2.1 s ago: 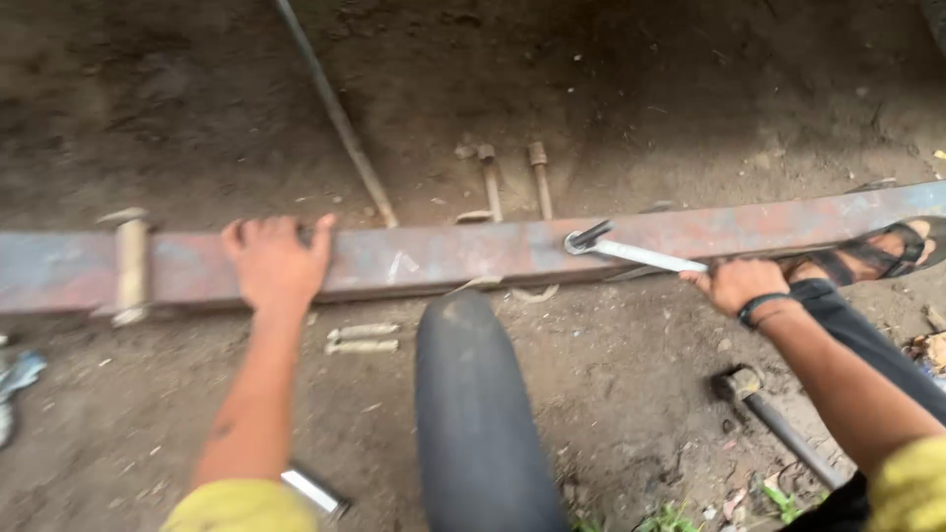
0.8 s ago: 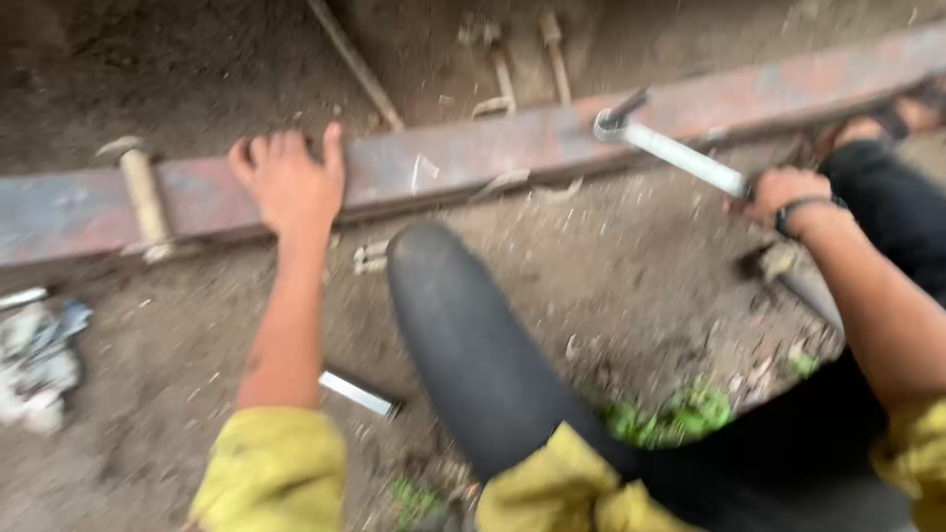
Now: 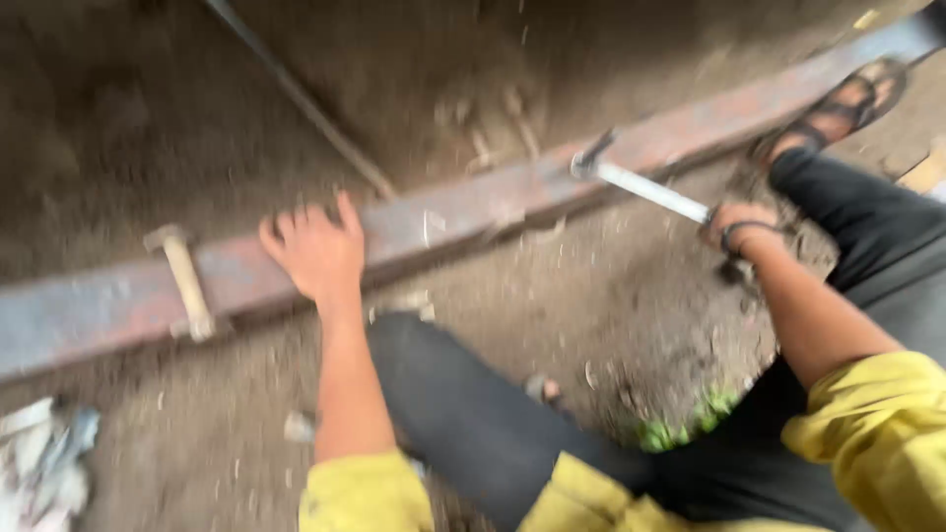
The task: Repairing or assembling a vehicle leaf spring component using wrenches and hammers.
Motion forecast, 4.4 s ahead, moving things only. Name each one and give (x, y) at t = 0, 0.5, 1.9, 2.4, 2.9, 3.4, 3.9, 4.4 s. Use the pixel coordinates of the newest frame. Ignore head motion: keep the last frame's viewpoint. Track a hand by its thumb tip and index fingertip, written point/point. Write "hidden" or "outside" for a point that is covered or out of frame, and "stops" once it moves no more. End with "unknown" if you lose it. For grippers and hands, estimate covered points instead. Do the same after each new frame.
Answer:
silver double-ended ring wrench: (658, 194) (795, 170) (641, 334) stops
long bolt with dusty metal sleeve: (400, 281) (400, 281) (400, 332) (552, 272) (560, 275) (533, 285) (549, 281) (696, 166)
left hand: (352, 192)/(329, 212) (362, 207)/(331, 222) (423, 337)/(399, 323) (540, 261)/(525, 249) (543, 256)/(526, 252) (520, 270)/(503, 266) (549, 265)/(530, 262) (717, 133)/(684, 136)
right hand: (721, 216)/(734, 217) (709, 208)/(712, 224) (658, 261)/(653, 266) (608, 275)/(587, 292) (609, 290)/(604, 269) (584, 293)/(576, 280) (587, 277)/(572, 290) (693, 174)/(717, 170)

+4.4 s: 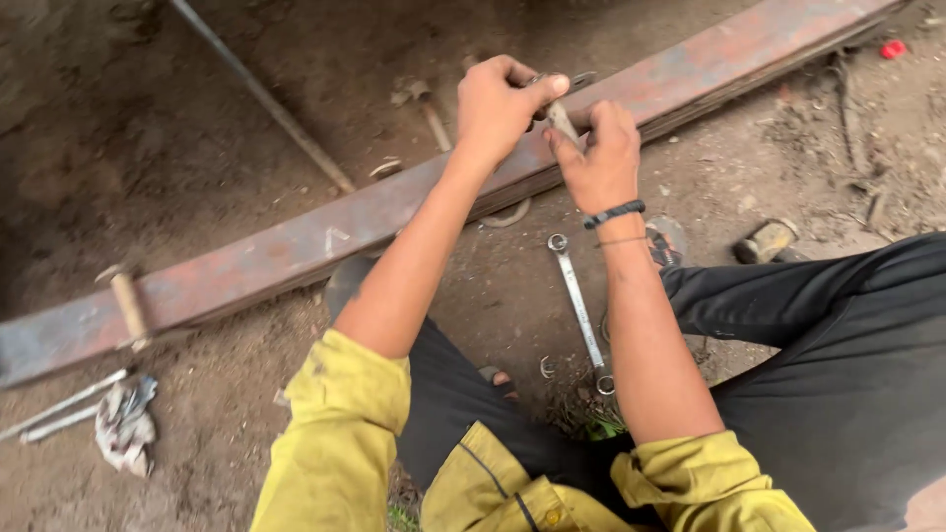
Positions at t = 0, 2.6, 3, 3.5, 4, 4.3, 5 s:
long bolt with dusty metal sleeve: (560, 120) (583, 40) (572, 37) (572, 35) (568, 31) (570, 36) (587, 62)
right hand: (545, 131)/(573, 124) (597, 58)/(617, 51) (597, 60)/(620, 45) (595, 73)/(615, 64) (586, 67)/(609, 67) (589, 59)/(608, 61) (583, 65)/(610, 66)

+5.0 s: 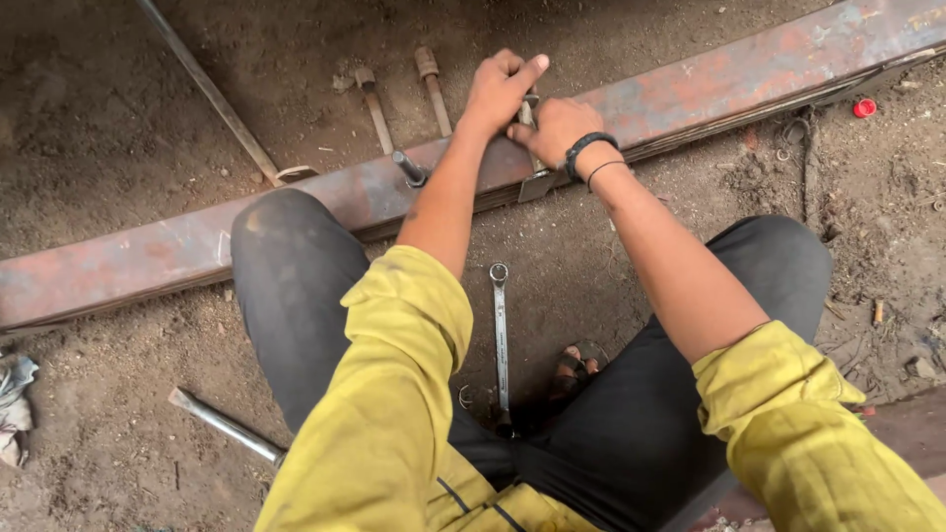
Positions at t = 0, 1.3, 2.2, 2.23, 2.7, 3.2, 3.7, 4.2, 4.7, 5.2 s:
long bolt with dusty metal sleeve: (528, 118) (522, 153) (527, 154) (526, 154) (524, 155) (528, 151) (529, 150) (531, 145) (522, 169) (521, 182)
left hand: (543, 67)/(527, 80) (531, 111)/(516, 102) (532, 111)/(516, 106) (531, 110)/(516, 105) (530, 107)/(514, 106) (533, 105)/(517, 98) (533, 106)/(517, 99) (533, 101)/(522, 96) (535, 139)/(505, 148) (324, 387)/(315, 366)
right hand: (511, 136)/(545, 134) (554, 193)/(556, 180) (537, 199)/(542, 194) (538, 198)/(539, 194) (548, 191)/(537, 199) (556, 191)/(531, 208) (560, 183)/(528, 207) (544, 180)/(539, 187) (560, 195)/(522, 210) (582, 226)/(571, 231)

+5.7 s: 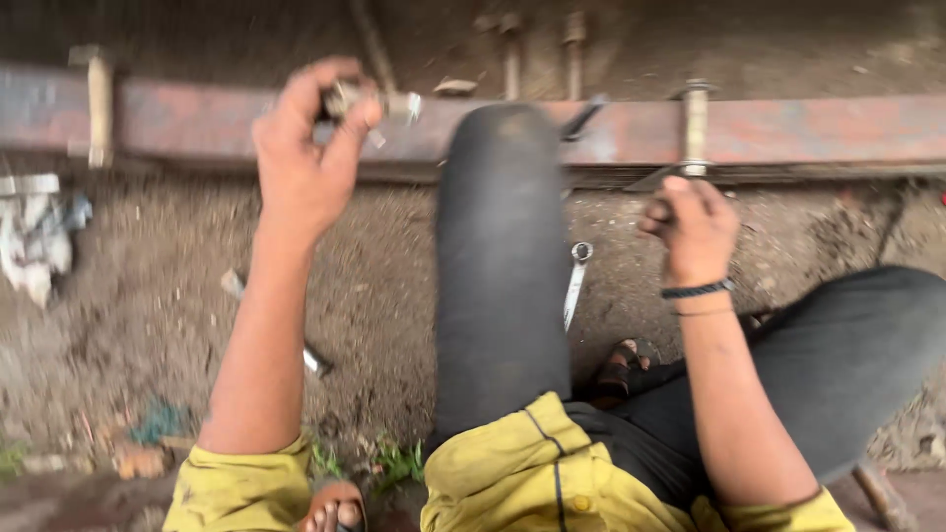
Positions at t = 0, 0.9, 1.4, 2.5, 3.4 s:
long bolt with dusty metal sleeve: (375, 103) (669, 125) (664, 118) outside outside
left hand: (381, 116)/(359, 78) (670, 87)/(670, 80) (658, 80)/(659, 72) outside outside
right hand: (672, 183)/(670, 190) (709, 163)/(674, 170) (707, 170)/(709, 158) (931, 89)/(916, 88) outside

